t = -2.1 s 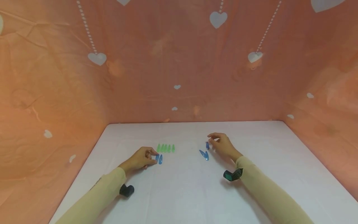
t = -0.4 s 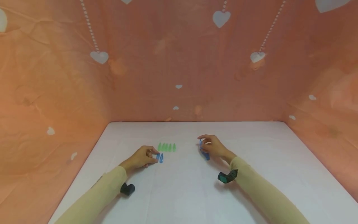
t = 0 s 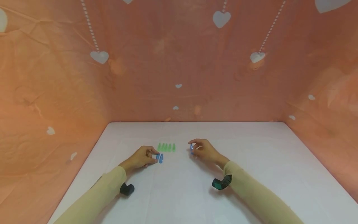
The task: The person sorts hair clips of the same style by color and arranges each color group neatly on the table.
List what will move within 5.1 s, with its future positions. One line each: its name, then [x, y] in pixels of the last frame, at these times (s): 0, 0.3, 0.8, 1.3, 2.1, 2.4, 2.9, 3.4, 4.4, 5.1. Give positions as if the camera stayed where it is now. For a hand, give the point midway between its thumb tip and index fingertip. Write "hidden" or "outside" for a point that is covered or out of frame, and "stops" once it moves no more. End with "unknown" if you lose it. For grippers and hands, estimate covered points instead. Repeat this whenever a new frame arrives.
blue hair clip: [192, 148] [187, 151] [178, 158] [171, 160] [165, 158] stops
right hand: [188, 149] [184, 151] [176, 156] [168, 158] [163, 156] [163, 157] [163, 158] [163, 158] [162, 158] [171, 149]

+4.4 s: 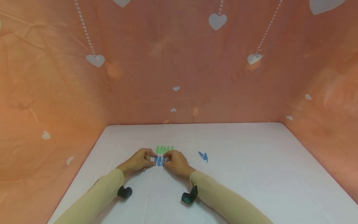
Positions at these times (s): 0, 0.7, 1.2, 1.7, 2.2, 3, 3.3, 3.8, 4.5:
blue hair clip: [206, 157] [206, 157] [206, 157] [206, 157] [205, 156] [202, 151] [198, 151] [189, 155] [179, 159]
right hand: [161, 161] [170, 152] [187, 143] [202, 148] [203, 154] [199, 150] [195, 151] [186, 154] [177, 157]

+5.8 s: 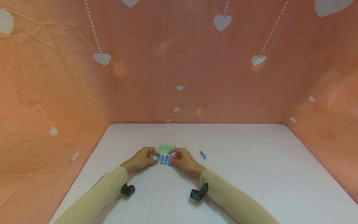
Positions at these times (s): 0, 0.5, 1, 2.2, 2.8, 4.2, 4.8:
right hand: [167, 158] [168, 158] [168, 158] [167, 160] [170, 158] [204, 150] [202, 153]

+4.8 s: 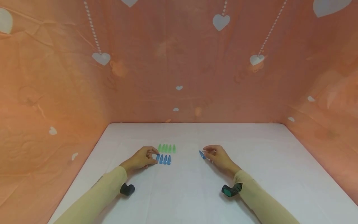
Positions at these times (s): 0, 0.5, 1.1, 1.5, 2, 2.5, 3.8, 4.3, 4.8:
blue hair clip: [202, 155] [202, 154] [200, 152] [197, 150] [191, 154] [181, 159] [175, 161] stops
right hand: [202, 153] [200, 154] [198, 151] [195, 151] [188, 153] [179, 158] [171, 160] stops

